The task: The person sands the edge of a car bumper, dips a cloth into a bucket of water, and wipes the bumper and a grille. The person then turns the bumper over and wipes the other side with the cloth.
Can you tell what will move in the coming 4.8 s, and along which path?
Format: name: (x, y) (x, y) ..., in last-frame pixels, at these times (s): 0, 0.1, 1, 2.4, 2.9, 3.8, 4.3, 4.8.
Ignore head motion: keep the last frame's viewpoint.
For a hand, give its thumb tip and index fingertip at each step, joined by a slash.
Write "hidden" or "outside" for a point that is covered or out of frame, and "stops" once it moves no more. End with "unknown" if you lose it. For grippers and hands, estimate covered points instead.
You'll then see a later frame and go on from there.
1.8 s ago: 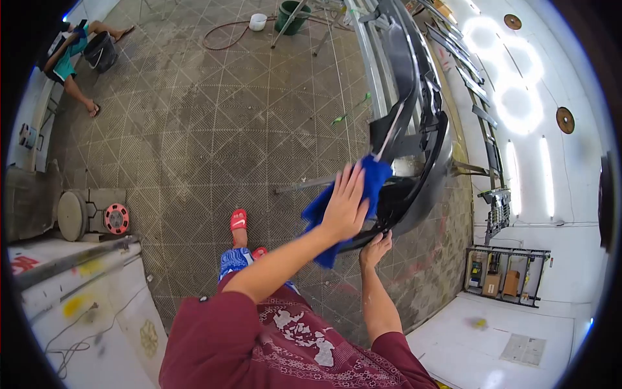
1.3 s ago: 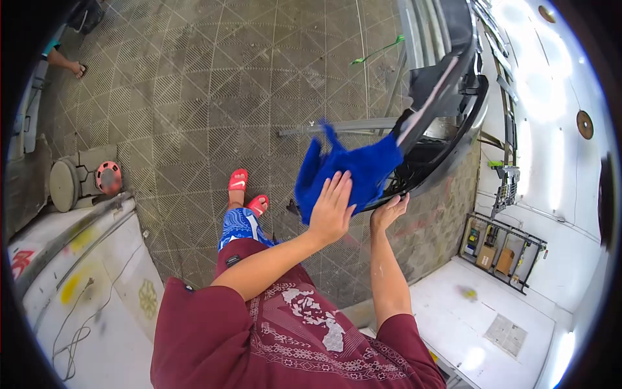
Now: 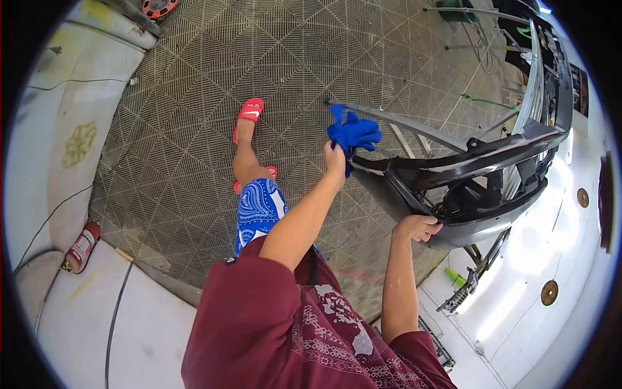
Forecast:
blue microfiber cloth: (352, 133) (342, 135) (339, 138) (549, 136) (561, 85) (537, 51) (540, 72) (577, 100)
left hand: (340, 134)/(340, 134) (338, 139)/(335, 137) (345, 145)/(349, 133) (546, 178)/(543, 167) (581, 114)/(570, 108) (540, 85)/(544, 83) (544, 87)/(544, 88) (569, 85)/(573, 89)
right hand: (437, 217)/(440, 224) (436, 217)/(440, 224) (436, 217)/(439, 222) (521, 215)/(524, 216) (539, 172)/(543, 177) (578, 158)/(576, 157) (580, 151)/(576, 151) (579, 155)/(570, 154)

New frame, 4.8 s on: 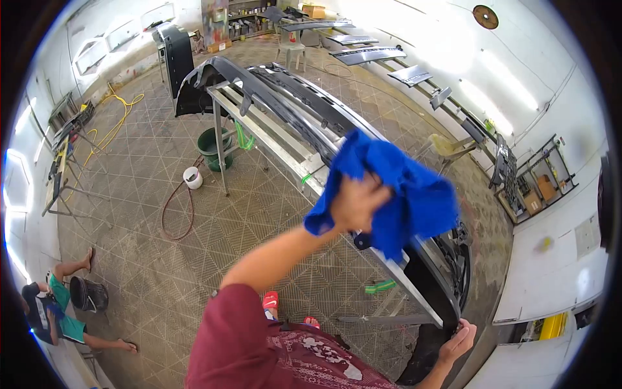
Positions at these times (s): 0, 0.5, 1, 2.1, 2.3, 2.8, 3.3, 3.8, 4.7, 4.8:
blue microfiber cloth: (394, 193) (347, 183) (249, 91) (252, 93) (247, 96) (224, 77) (222, 85) (246, 111) (210, 78) (210, 73)
left hand: (371, 209)/(374, 190) (370, 214)/(368, 196) (254, 83)/(259, 75) (244, 106)/(247, 98) (234, 105)/(234, 95) (231, 64)/(226, 51) (227, 89)/(225, 77) (261, 126)/(258, 109) (235, 68)/(219, 57) (227, 56)/(212, 53)
right hand: (467, 325)/(461, 320) (466, 322)/(460, 320) (462, 325)/(460, 321) (332, 98)/(336, 102) (289, 88)/(293, 87) (244, 83)/(258, 67) (247, 85)/(262, 78) (247, 88)/(262, 78) stops

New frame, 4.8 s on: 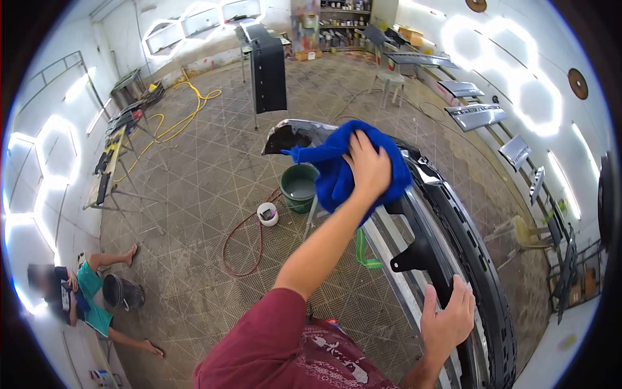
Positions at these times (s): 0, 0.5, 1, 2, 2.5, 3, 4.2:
blue microfiber cloth: (348, 167) (320, 164) (314, 160) (288, 134) (287, 138) (294, 138) (308, 147)
left hand: (381, 147)/(355, 127) (319, 150)/(309, 149) (313, 148)/(314, 142) (322, 143)/(320, 126) (295, 124)/(298, 125) (291, 116)/(280, 124) (319, 144)/(316, 137)
right hand: (431, 287)/(459, 274) (421, 285)/(439, 281) (440, 272)/(452, 268) (442, 267)/(455, 266) (433, 267)/(450, 264) (430, 259)/(446, 261) (437, 254)/(449, 265)

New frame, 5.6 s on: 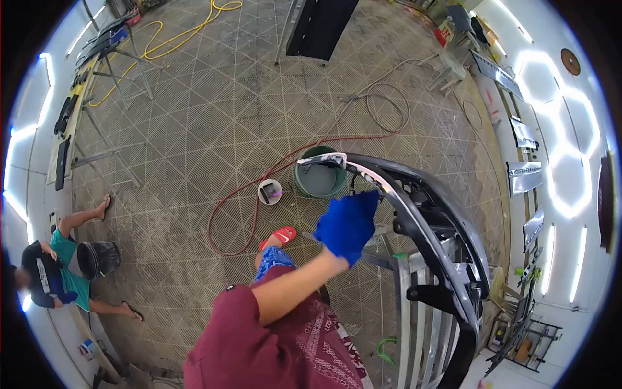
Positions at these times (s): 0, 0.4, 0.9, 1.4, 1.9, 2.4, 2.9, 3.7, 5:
blue microfiber cloth: hidden (349, 183) (313, 177) (301, 170) (299, 173) (303, 173) (306, 168) (365, 158) (425, 179)

